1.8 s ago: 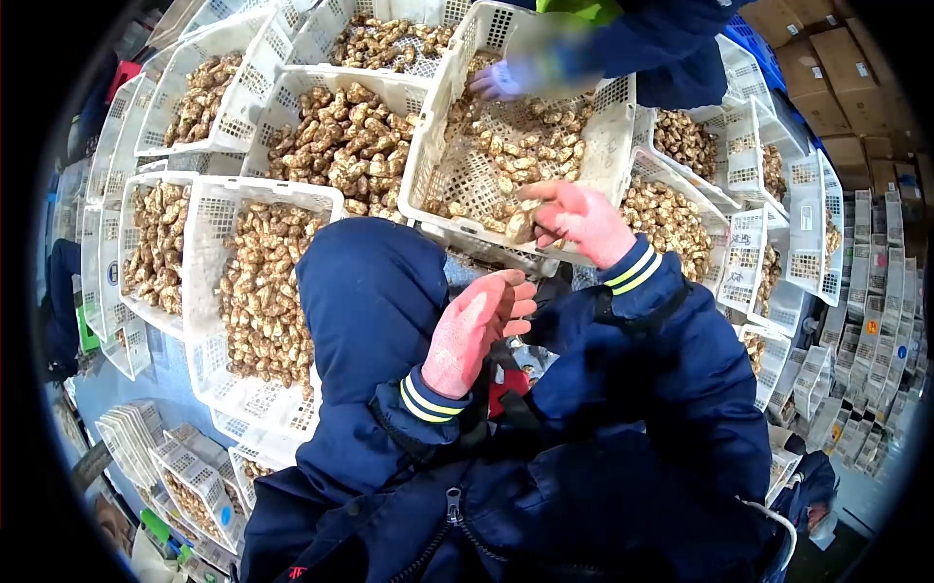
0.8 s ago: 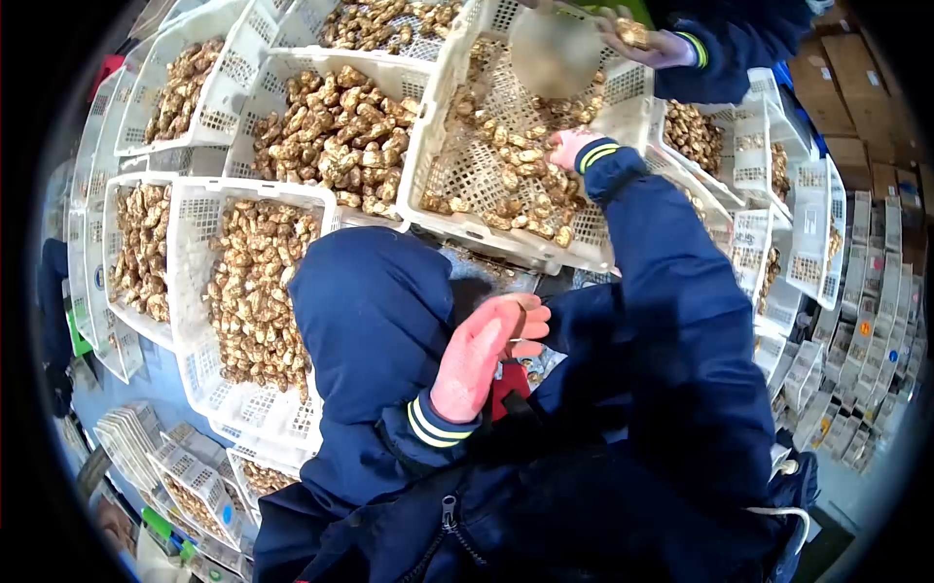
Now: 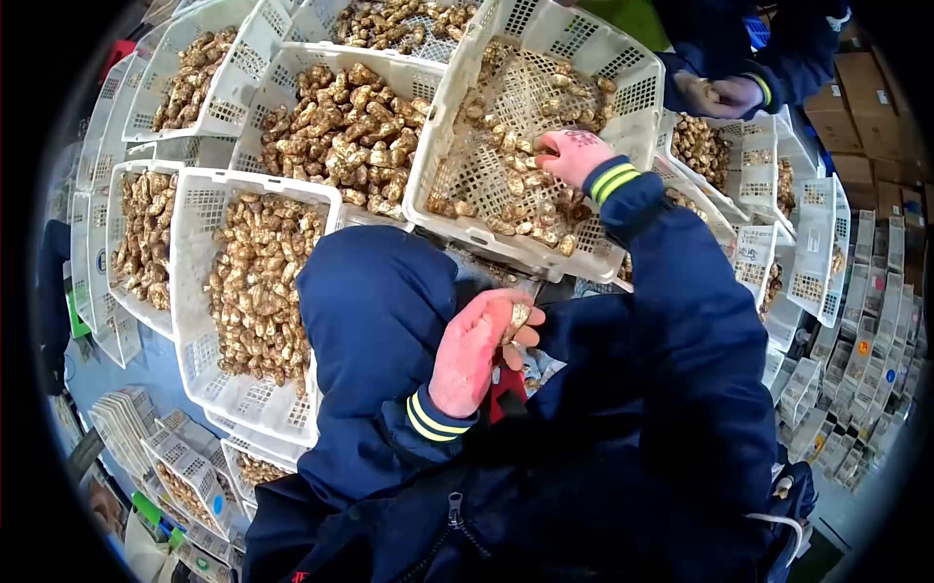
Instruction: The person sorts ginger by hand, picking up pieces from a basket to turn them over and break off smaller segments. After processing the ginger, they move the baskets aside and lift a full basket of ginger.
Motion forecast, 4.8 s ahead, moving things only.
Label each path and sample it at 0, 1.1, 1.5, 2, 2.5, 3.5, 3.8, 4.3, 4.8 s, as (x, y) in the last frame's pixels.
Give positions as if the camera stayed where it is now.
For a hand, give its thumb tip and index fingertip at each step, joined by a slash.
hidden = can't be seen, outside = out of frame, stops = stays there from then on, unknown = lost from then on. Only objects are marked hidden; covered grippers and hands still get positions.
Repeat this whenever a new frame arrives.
small ginger piece: (541, 152) (572, 212) (609, 221) (704, 218) hidden hidden hidden hidden hidden
handful of ginger pieces: (517, 318) (505, 337) (508, 338) (509, 336) (507, 335) (473, 310) (461, 281) (474, 301) (488, 312)
left hand: (502, 299)/(526, 296) (492, 300)/(514, 309) (499, 299)/(516, 309) (497, 297)/(515, 314) (494, 297)/(515, 308) (452, 280)/(469, 256) (458, 286)/(460, 257) (439, 287)/(475, 274) (449, 289)/(485, 280)
right hand: (537, 165)/(538, 151) (577, 202)/(548, 194) (611, 234)/(583, 198) (705, 225)/(689, 199) (750, 162)/(740, 165) (483, 192)/(476, 171) (492, 262)/(460, 236) (474, 172)/(470, 155) (520, 141)/(495, 113)

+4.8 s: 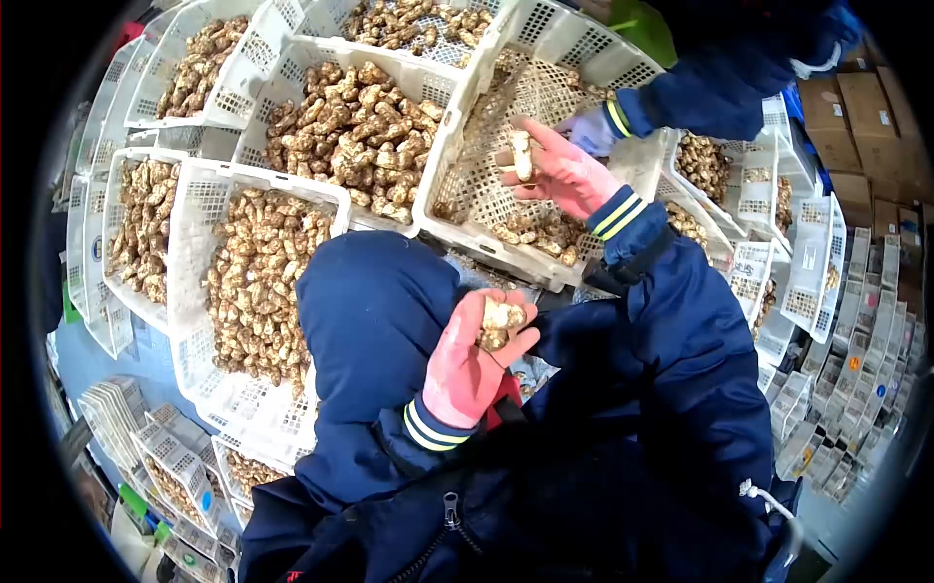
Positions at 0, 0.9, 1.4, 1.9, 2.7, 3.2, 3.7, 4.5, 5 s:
handful of ginger pieces: (501, 322) (493, 336) (485, 321) (503, 349) (507, 360) (523, 373) (521, 376) (495, 374) (732, 275)
ginger piece: hidden hidden hidden (577, 209) (618, 247) (605, 246) (637, 181) hidden hidden
left hand: (463, 298)/(499, 291) (485, 331)/(498, 294) (457, 296)/(489, 280) (476, 321)/(510, 307) (487, 332)/(516, 318) (500, 345)/(529, 334) (500, 348)/(530, 334) (455, 353)/(506, 312) (474, 333)/(521, 319)
right hand: (539, 154)/(512, 123) (537, 157)/(528, 145) (509, 152)/(501, 143) (589, 212)/(560, 172) (651, 234)/(617, 195) (635, 235)/(610, 198) (662, 178)/(649, 154) (488, 394)/(487, 334) (719, 279)/(734, 248)

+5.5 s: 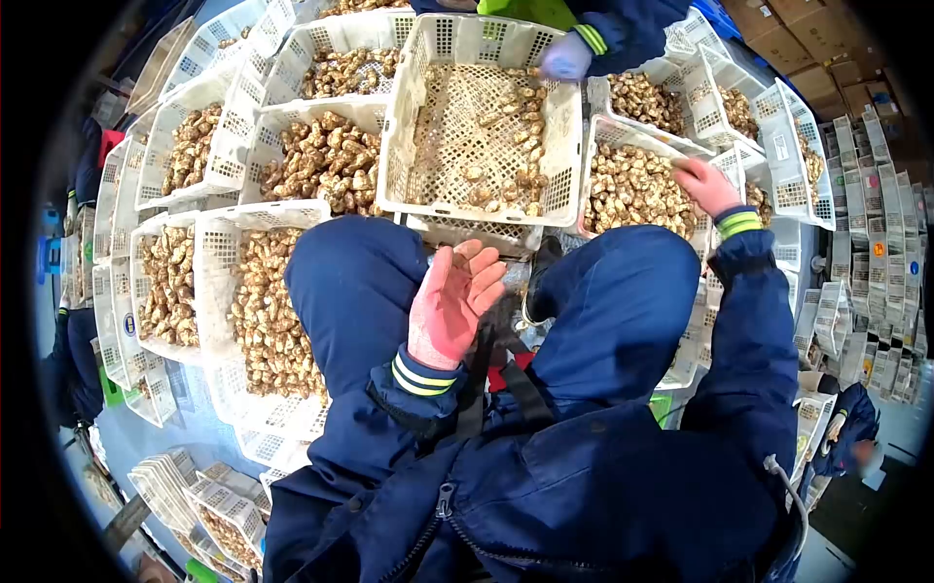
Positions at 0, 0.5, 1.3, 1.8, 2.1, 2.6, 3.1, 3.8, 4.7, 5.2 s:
oval ginger piece: hidden hidden (460, 168) (450, 261) (442, 254) (445, 260) (450, 276) (429, 262) (442, 257) (439, 253)
small ginger piece: hidden hidden hidden hidden hidden hidden (409, 160) (431, 138) (490, 97) (478, 103)
left hand: (440, 250)/(477, 242) (440, 252)/(474, 247) (428, 241)/(444, 228) (433, 250)/(459, 247) (427, 247)/(454, 240) (433, 248)/(453, 252) (431, 252)/(455, 252) (393, 249)/(427, 230) (417, 249)/(444, 237) (407, 247)/(431, 226)
right hand: (673, 175)/(670, 162) (521, 148)/(523, 149) (467, 156)/(454, 158) (482, 172)/(483, 171) (498, 202)/(493, 200) (487, 186)/(485, 181) (415, 153)/(405, 157) (430, 112)/(416, 123) (488, 75)/(474, 76) (480, 81)/(466, 80)

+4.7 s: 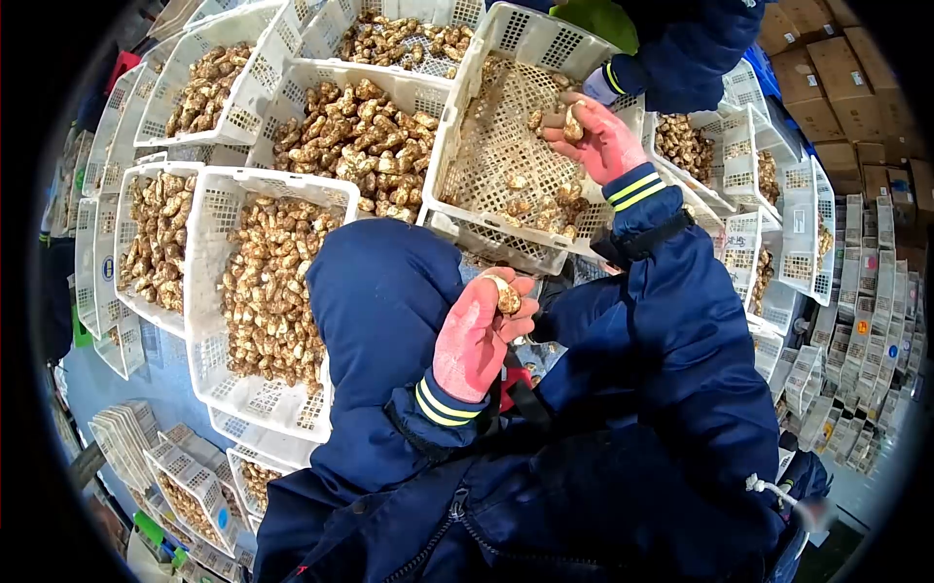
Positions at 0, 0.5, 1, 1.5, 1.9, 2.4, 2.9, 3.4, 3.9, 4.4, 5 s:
oval ginger piece: (504, 294) (500, 289) (488, 274) (547, 168) (615, 103) hidden hidden hidden hidden hidden hidden
small ginger piece: (574, 124) (563, 127) (547, 174) hidden hidden hidden hidden hidden hidden hidden hidden
handful of ginger pieces: hidden hidden hidden hidden hidden hidden hidden (524, 315) (523, 296) (515, 298) (488, 281)
left hand: (480, 282)/(507, 270) (469, 277)/(492, 253) (437, 268)/(482, 244) (475, 277)/(510, 261) (492, 282)/(527, 275) (497, 278)/(528, 275) (501, 272)/(530, 270) (513, 277)/(526, 269) (526, 282)/(544, 284) (521, 287)/(536, 282) (506, 281)/(504, 264)
right hand: (581, 101)/(562, 94) (578, 109)/(552, 96) (547, 169)/(526, 160) (546, 179)/(536, 148) (608, 100)/(608, 80) (558, 160)/(560, 159) (557, 177)/(557, 172) (512, 188)/(491, 177) (515, 156)/(514, 150) (512, 134)/(496, 131) (491, 170)/(483, 160)

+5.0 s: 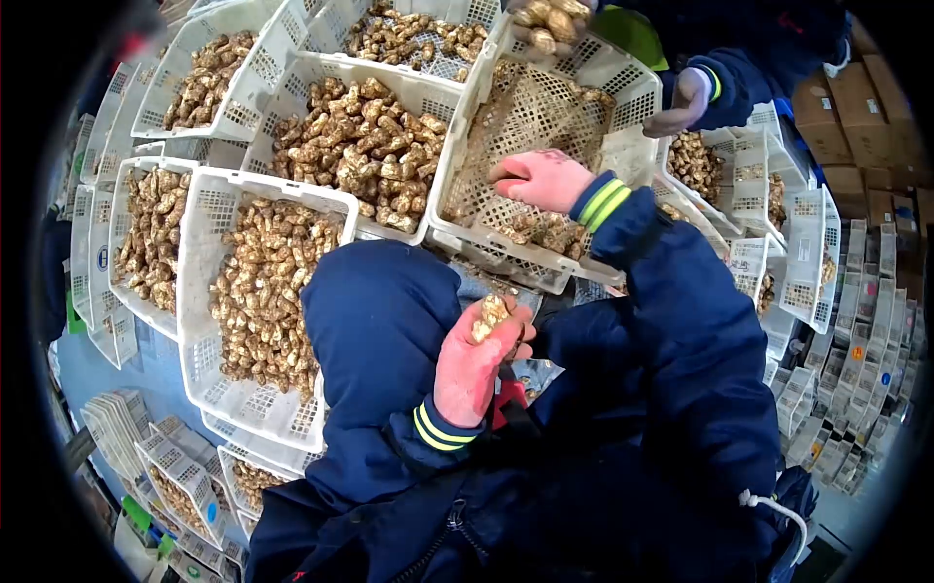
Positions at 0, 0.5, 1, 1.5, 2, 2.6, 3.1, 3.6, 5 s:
handful of ginger pieces: (492, 318) (498, 322) (492, 335) (494, 337) (494, 342) (505, 325) (508, 336) (514, 350) hidden
ginger piece: hidden hidden hidden hidden hidden hidden (514, 189) (584, 270) hidden
left hand: (511, 321)/(509, 299) (511, 328)/(513, 300) (473, 299)/(490, 289) (486, 307)/(497, 299) (477, 301)/(496, 287) (491, 306)/(509, 281) (488, 315)/(514, 296) (478, 309)/(518, 289) (529, 314)/(560, 313)
right hand: (500, 194)/(492, 180) (469, 221)/(470, 207) (501, 173)/(492, 166) (458, 192)/(466, 178) (501, 163)/(482, 158) (531, 205)/(520, 188) (530, 180)/(513, 170) (599, 299)/(564, 234) (690, 241)/(692, 216)

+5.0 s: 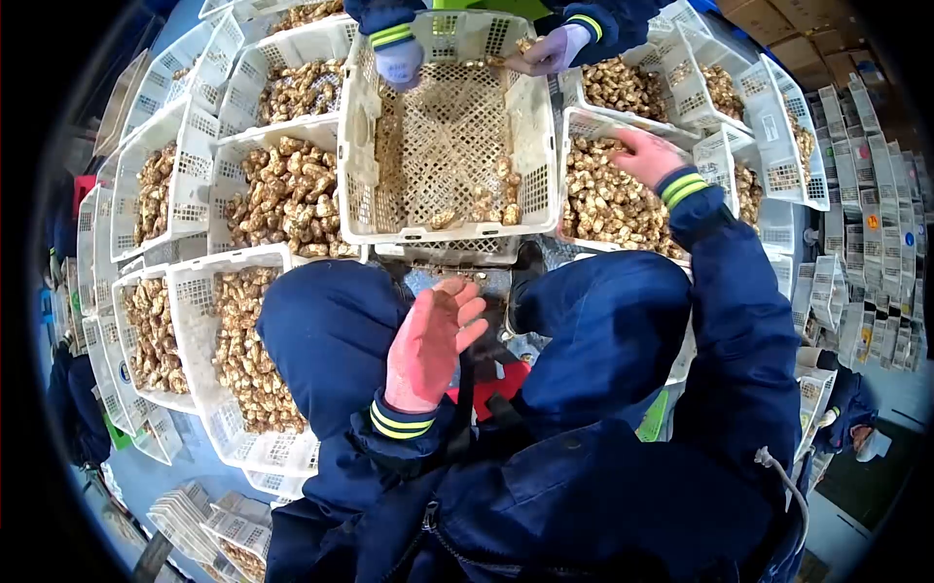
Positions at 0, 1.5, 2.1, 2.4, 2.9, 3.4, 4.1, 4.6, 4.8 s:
handful of knobby ginger pieces: hidden (394, 287) (388, 285) (403, 298) (405, 294) (405, 291) (407, 306) (392, 300) (394, 303)
left hand: (420, 290)/(458, 280) (399, 288)/(400, 263) (395, 290)/(389, 266) (413, 305)/(408, 270) (412, 310)/(399, 258) (394, 289)/(406, 265) (402, 305)/(410, 281) (380, 313)/(389, 267) (379, 316)/(391, 267)
right hand: (609, 158)/(603, 133) (440, 216)/(435, 214) (412, 266)/(392, 246) (444, 153)/(448, 150) (462, 176)/(464, 174) (409, 261)/(384, 250) (493, 206)/(489, 203) (495, 221)/(493, 208) (494, 215)/(492, 208)

